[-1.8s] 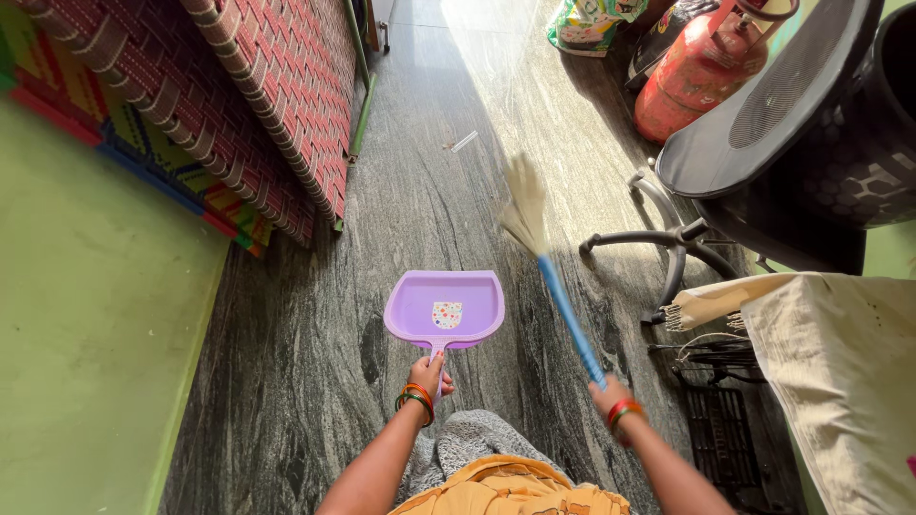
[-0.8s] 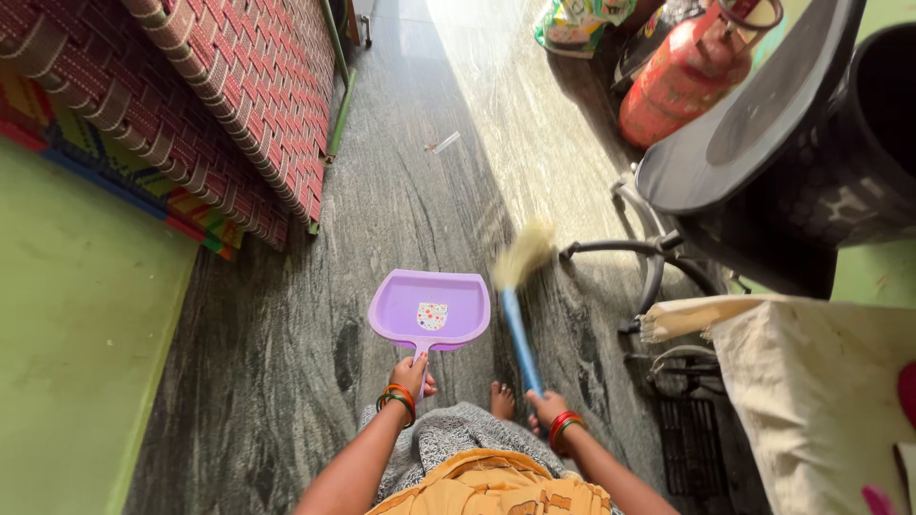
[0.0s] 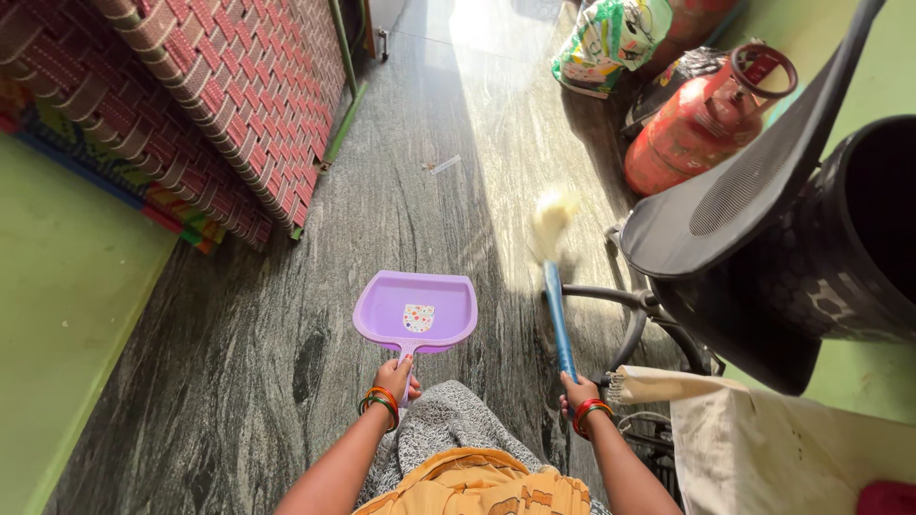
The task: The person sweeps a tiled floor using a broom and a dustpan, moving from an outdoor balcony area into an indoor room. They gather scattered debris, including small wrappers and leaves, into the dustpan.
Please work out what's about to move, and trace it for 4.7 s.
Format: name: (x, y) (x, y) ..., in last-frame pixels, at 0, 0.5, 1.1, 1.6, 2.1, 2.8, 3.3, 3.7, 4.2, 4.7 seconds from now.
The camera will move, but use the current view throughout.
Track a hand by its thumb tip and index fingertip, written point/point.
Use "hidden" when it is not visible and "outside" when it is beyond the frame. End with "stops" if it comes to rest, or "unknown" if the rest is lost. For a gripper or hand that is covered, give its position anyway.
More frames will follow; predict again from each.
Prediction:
purple plastic dustpan: (417, 312) (419, 315) (415, 313) (390, 321) (407, 313) (412, 316) (417, 312) (418, 309) (423, 308) (428, 268)
grass broom with blue handle: (552, 278) (504, 269) (434, 373) (450, 262) (428, 365) (470, 267) (536, 313) (545, 243) (494, 284) (569, 231)
left hand: (410, 351)/(413, 367) (414, 356)/(420, 369) (415, 352)/(421, 364) (395, 364)/(402, 377) (409, 353)/(415, 366) (412, 356)/(418, 369) (416, 354)/(422, 368) (418, 351)/(425, 362) (422, 349)/(427, 360) (423, 303)/(424, 319)
right hand: (559, 367)/(560, 374) (532, 321)/(537, 334) (535, 407)/(522, 402) (517, 340)/(504, 331) (541, 407)/(533, 406) (541, 370)/(544, 375) (607, 361)/(616, 366) (583, 342)/(598, 342) (517, 329)/(518, 340) (567, 315)/(569, 329)

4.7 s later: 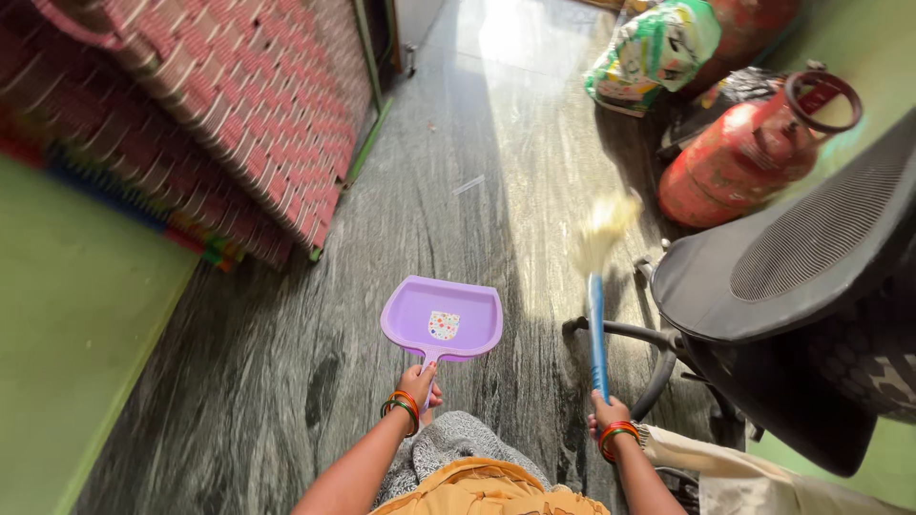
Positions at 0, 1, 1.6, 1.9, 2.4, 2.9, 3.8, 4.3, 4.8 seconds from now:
purple plastic dustpan: (442, 320) (456, 251) (503, 222) (506, 215) (488, 219) (485, 220) (466, 227) (476, 221) (487, 221)
grass broom with blue handle: (595, 288) (580, 267) (597, 200) (664, 201) (570, 195) (511, 259) (519, 231) (549, 231) (545, 202)
white strip wrapper: (469, 183) (469, 183) (469, 183) (469, 183) (469, 183) (469, 183) (469, 183) (469, 183) (529, 77)
left hand: (435, 359)/(435, 375) (443, 281)/(442, 295) (493, 252)/(492, 267) (498, 247)/(500, 262) (488, 252)/(490, 265) (488, 253)/(491, 267) (470, 257)/(476, 270) (480, 254)/(484, 268) (491, 248)/(494, 262)
right hand: (589, 381)/(590, 396) (561, 347)/(561, 358) (619, 285)/(621, 293) (652, 272)/(652, 273) (596, 245)/(603, 255) (593, 298)/(582, 300) (583, 290)/(570, 290) (624, 278)/(621, 285) (616, 292)/(602, 288)

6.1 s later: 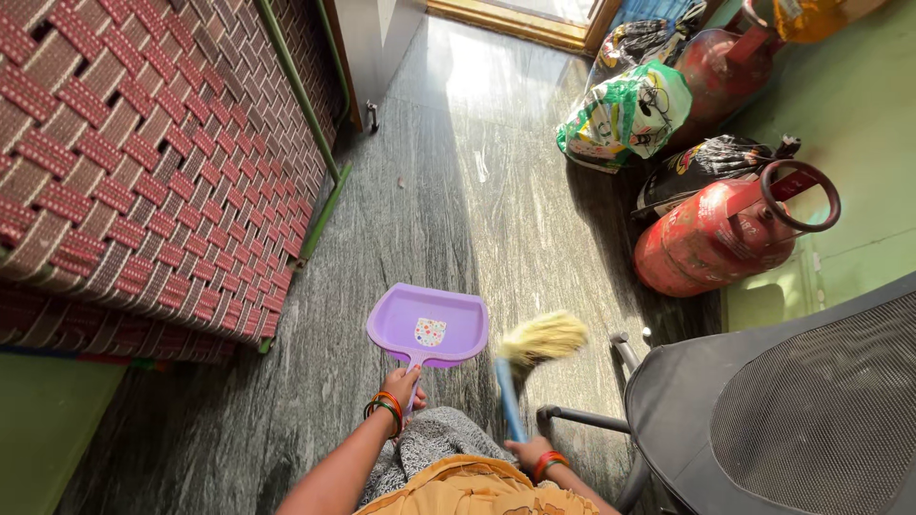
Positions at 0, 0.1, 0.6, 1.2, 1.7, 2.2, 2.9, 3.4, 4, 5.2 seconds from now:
purple plastic dustpan: (428, 326) (426, 322) (424, 303) (435, 297) (470, 283) (456, 284) (447, 280) (416, 288) (389, 296) (428, 277)
grass broom with blue handle: (502, 370) (483, 355) (535, 257) (513, 337) (582, 249) (580, 317) (482, 316) (475, 305) (450, 298) (508, 303)
left hand: (420, 361)/(422, 376) (417, 357)/(419, 371) (411, 338)/(411, 351) (427, 328)/(429, 340) (461, 316)/(460, 331) (452, 315)/(453, 330) (446, 313)/(448, 329) (422, 330)/(429, 341) (400, 333)/(408, 343) (432, 314)/(439, 326)
right hand: (501, 434)/(515, 452) (485, 414)/(498, 438) (552, 373)/(554, 382) (501, 393)/(504, 408) (596, 379)/(598, 376) (568, 375)/(569, 378) (548, 375)/(524, 365) (514, 321)/(512, 322) (513, 351)/(507, 347) (603, 332)/(622, 328)

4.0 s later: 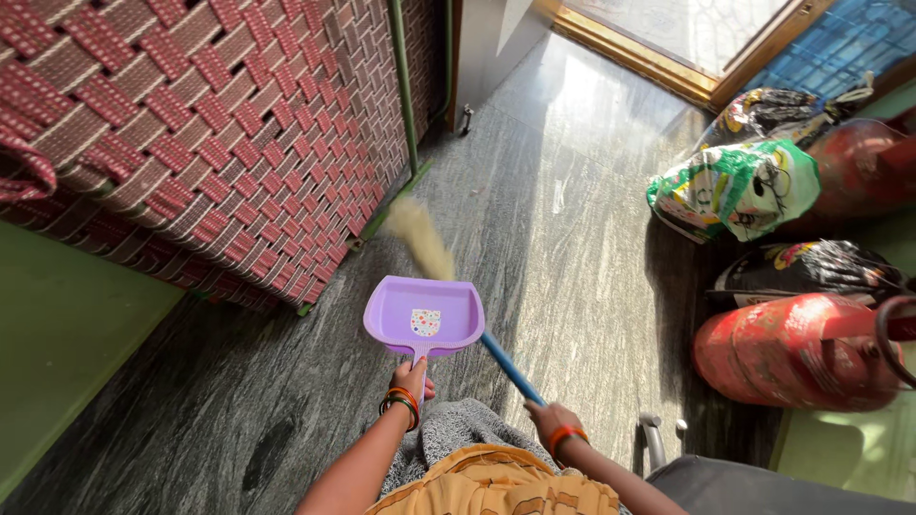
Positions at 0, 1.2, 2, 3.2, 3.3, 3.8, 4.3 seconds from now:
purple plastic dustpan: (424, 316) (468, 309) (491, 309) (497, 295) (494, 290) (519, 270) (522, 264)
grass broom with blue handle: (482, 336) (541, 358) (573, 318) (547, 348) (539, 335) (631, 255) (572, 331)
left hand: (424, 357)/(428, 369) (460, 348)/(463, 362) (485, 347)/(486, 360) (488, 327)/(486, 340) (485, 322)/(485, 336) (498, 301)/(494, 315) (501, 291)/(498, 305)
right hand: (530, 413)/(525, 405) (633, 426)/(656, 427) (650, 433)/(637, 423) (547, 411)/(558, 429) (544, 391)/(552, 408) (605, 371)/(613, 378) (548, 385)/(551, 409)

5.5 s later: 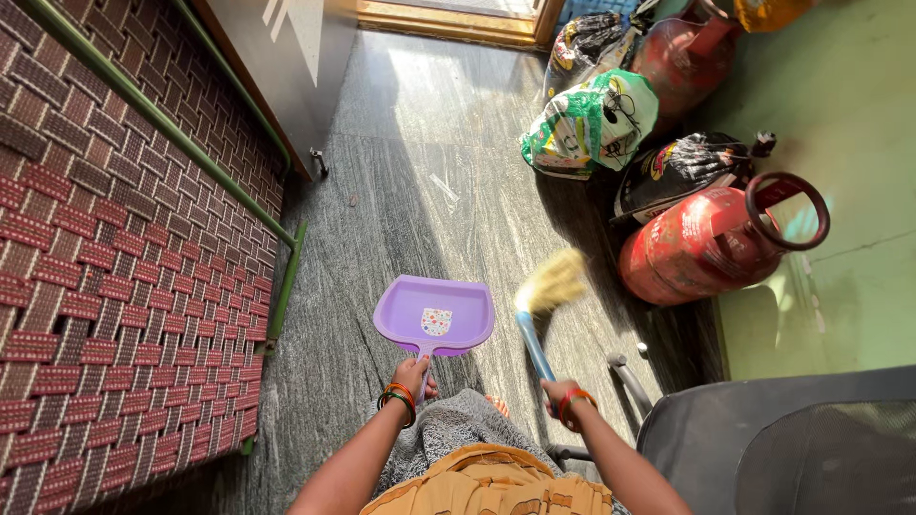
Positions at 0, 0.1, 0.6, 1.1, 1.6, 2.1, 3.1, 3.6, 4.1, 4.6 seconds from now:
purple plastic dustpan: (434, 316) (437, 313) (435, 313) (417, 329) (426, 324) (421, 325) (366, 289) (359, 271) (369, 267) (381, 262)
grass broom with blue handle: (525, 323) (514, 294) (512, 289) (470, 256) (481, 337) (495, 282) (429, 292) (418, 281) (457, 260) (463, 262)
left hand: (428, 352)/(430, 367) (430, 353)/(433, 365) (435, 354)/(440, 365) (426, 368)/(435, 378) (436, 362)/(445, 372) (433, 367)/(443, 376) (371, 323)/(379, 336) (359, 306)/(367, 318) (366, 300)/(372, 312) (376, 297)/(382, 311)
right hand: (536, 374)/(541, 389) (541, 351)/(548, 365) (549, 371)/(555, 383) (513, 315)/(521, 325) (575, 372)/(553, 371) (575, 309)/(582, 310) (501, 317)/(493, 320) (472, 348)/(467, 343) (519, 308)/(531, 317) (548, 353)/(537, 351)

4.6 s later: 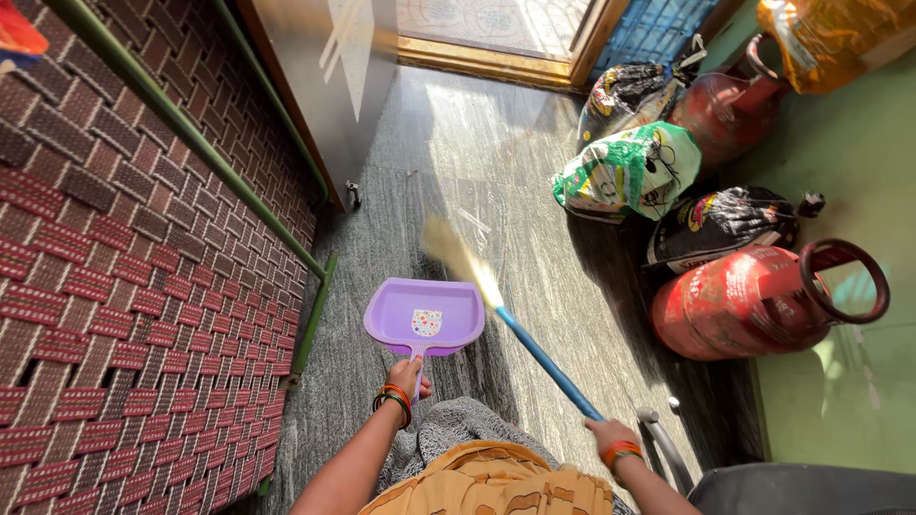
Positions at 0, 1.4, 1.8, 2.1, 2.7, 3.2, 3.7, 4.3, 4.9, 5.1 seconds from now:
purple plastic dustpan: (425, 316) (433, 322) (442, 312) (473, 305) (492, 284) (491, 281) (492, 282) (485, 282) (486, 278) (481, 275)
grass broom with blue handle: (507, 319) (497, 322) (575, 276) (647, 362) (588, 240) (556, 282) (529, 242) (564, 232) (586, 271) (558, 250)
left hand: (419, 354)/(424, 367) (426, 357)/(430, 371) (434, 346)/(436, 359) (463, 339)/(464, 351) (489, 320)/(492, 331) (492, 315)/(496, 327) (495, 316)/(500, 329) (490, 320)/(495, 327) (491, 314)/(498, 326) (486, 312)/(493, 322)
right hand: (596, 426)/(583, 420) (508, 367)/(513, 383) (584, 393)/(582, 398) (635, 402)/(634, 416) (615, 313)/(619, 322) (582, 324)/(587, 333) (600, 331)/(600, 329) (628, 284)/(638, 281) (617, 320)/(622, 331) (587, 288)/(592, 299)

